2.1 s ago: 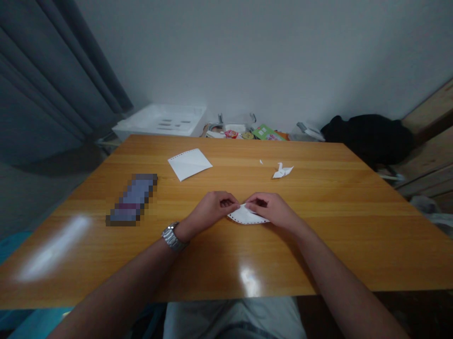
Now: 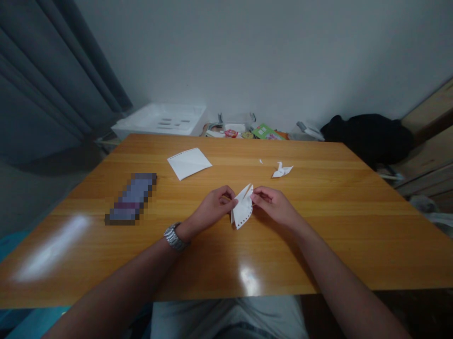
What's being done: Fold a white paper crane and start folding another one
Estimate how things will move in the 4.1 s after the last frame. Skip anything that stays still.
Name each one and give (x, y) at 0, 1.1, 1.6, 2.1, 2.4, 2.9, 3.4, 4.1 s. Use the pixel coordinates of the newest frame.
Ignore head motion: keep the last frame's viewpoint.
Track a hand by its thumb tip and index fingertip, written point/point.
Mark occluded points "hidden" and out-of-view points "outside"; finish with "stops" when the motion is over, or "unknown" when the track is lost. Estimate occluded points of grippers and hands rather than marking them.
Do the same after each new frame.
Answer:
left hand: (239, 202)/(235, 201) (238, 202)/(237, 192) (241, 201)/(241, 200) (243, 204)/(243, 200) (244, 200)/(244, 199) (242, 199)/(243, 197) (243, 198)/(241, 196) (238, 190)/(235, 193)
right hand: (251, 197)/(249, 200) (249, 202)/(243, 196) (244, 203)/(240, 202) (245, 205)/(242, 203) (246, 206)/(242, 202) (244, 208)/(239, 198) (248, 200)/(245, 197) (252, 195)/(245, 190)

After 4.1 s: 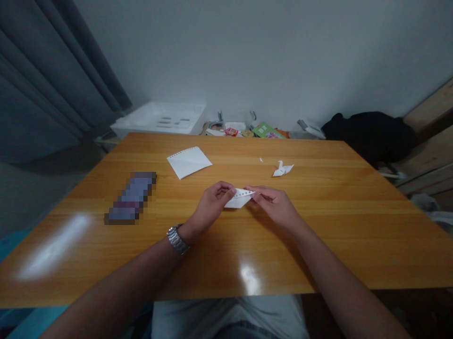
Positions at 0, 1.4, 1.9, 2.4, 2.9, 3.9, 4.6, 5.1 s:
partly folded diamond-shaped white paper: (239, 198) (241, 207) (240, 208) (239, 200) (240, 206) (244, 200) (247, 196) (242, 205)
left hand: (237, 190)/(235, 192) (245, 203)/(241, 202) (244, 201)/(240, 203) (240, 193)/(237, 196) (241, 199)/(241, 202) (237, 194)/(233, 200) (233, 190)/(230, 200) (241, 199)/(239, 202)
right hand: (252, 194)/(244, 189) (252, 192)/(249, 193) (254, 190)/(250, 191) (257, 186)/(250, 190) (245, 202)/(242, 200) (254, 194)/(252, 196) (256, 191)/(254, 193) (251, 196)/(248, 197)

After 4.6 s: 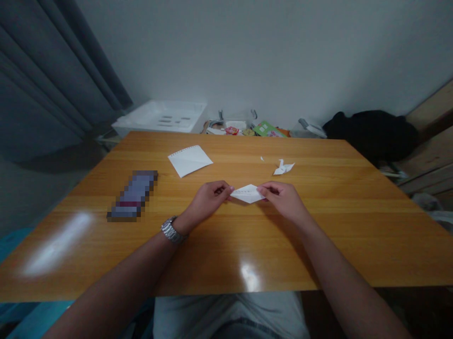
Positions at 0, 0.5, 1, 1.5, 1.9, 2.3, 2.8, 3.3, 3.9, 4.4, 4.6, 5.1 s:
partly folded diamond-shaped white paper: (248, 194) (243, 202) (243, 206) (241, 210) (238, 200) (239, 197) (240, 197) (240, 189) (242, 206) (243, 213) stops
left hand: (234, 188)/(231, 198) (242, 197)/(240, 200) (246, 200)/(242, 199) (249, 206)/(243, 204) (243, 194)/(235, 194) (241, 192)/(234, 192) (243, 194)/(237, 192) (237, 189)/(231, 188) (244, 196)/(242, 197) (245, 196)/(244, 199) stops
right hand: (257, 189)/(256, 191) (252, 194)/(249, 195) (253, 192)/(253, 191) (257, 187)/(250, 193) (240, 208)/(243, 213) (242, 202)/(246, 209) (242, 206)/(246, 215) (250, 193)/(252, 195) (250, 195)/(253, 198) (249, 197)/(252, 202) stops

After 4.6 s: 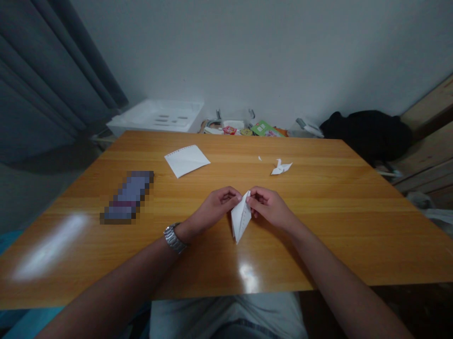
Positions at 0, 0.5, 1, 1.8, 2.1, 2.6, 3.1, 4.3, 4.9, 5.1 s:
partly folded diamond-shaped white paper: (241, 216) (241, 217) (241, 218) (241, 219) (240, 220) (239, 221) (239, 222) (239, 204) stops
left hand: (243, 199)/(241, 202) (243, 200)/(241, 204) (243, 199)/(241, 204) (245, 201)/(243, 205) (246, 203)/(243, 206) (245, 203)/(241, 207) (245, 201)/(241, 206) (238, 198)/(238, 197) (239, 207)/(240, 202) (234, 206)/(237, 204)
right hand: (246, 199)/(248, 203) (245, 201)/(249, 205) (243, 198)/(246, 202) (244, 199)/(246, 198) (246, 194)/(246, 200) (244, 199)/(245, 203) (244, 197)/(244, 202) (251, 189)/(251, 186) (251, 194)/(253, 194) (251, 196)/(251, 194)

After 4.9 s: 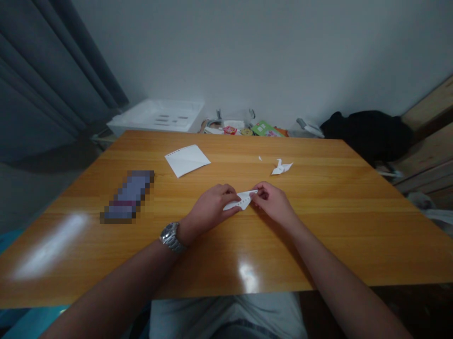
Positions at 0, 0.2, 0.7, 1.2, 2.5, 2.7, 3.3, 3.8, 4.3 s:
left hand: (239, 207)/(240, 201) (235, 205)/(238, 203) (235, 206)/(236, 205) (236, 207)/(234, 207) (227, 198)/(227, 199) (228, 198)/(227, 200) (228, 194)/(226, 195) (225, 196)/(226, 197) (236, 207)/(237, 206)
right hand: (251, 194)/(253, 194) (251, 196)/(251, 194) (245, 206)/(240, 206) (242, 206)/(239, 208) (244, 202)/(242, 204) (245, 199)/(243, 202) (247, 197)/(244, 198) (247, 197)/(245, 198) (245, 203)/(244, 206)

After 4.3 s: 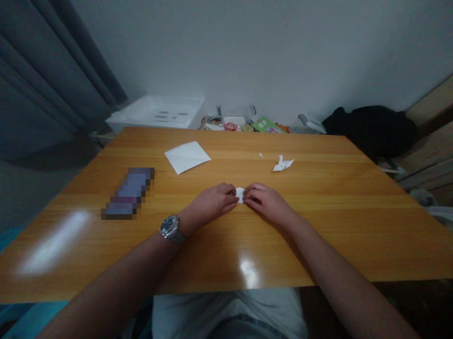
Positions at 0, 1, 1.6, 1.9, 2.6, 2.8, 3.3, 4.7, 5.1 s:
left hand: (237, 204)/(238, 203) (240, 202)/(239, 202) (238, 195)/(238, 197) (238, 194)/(238, 197) (238, 196)/(239, 198) (238, 203)/(240, 199) (237, 203)/(240, 200) (234, 203)/(236, 191) (234, 203)/(236, 188)
right hand: (246, 200)/(245, 203) (244, 199)/(244, 202) (244, 194)/(245, 199) (245, 195)/(244, 198) (245, 194)/(243, 196) (245, 194)/(244, 196) (244, 195)/(243, 196) (247, 226)/(237, 211) (247, 207)/(238, 202)

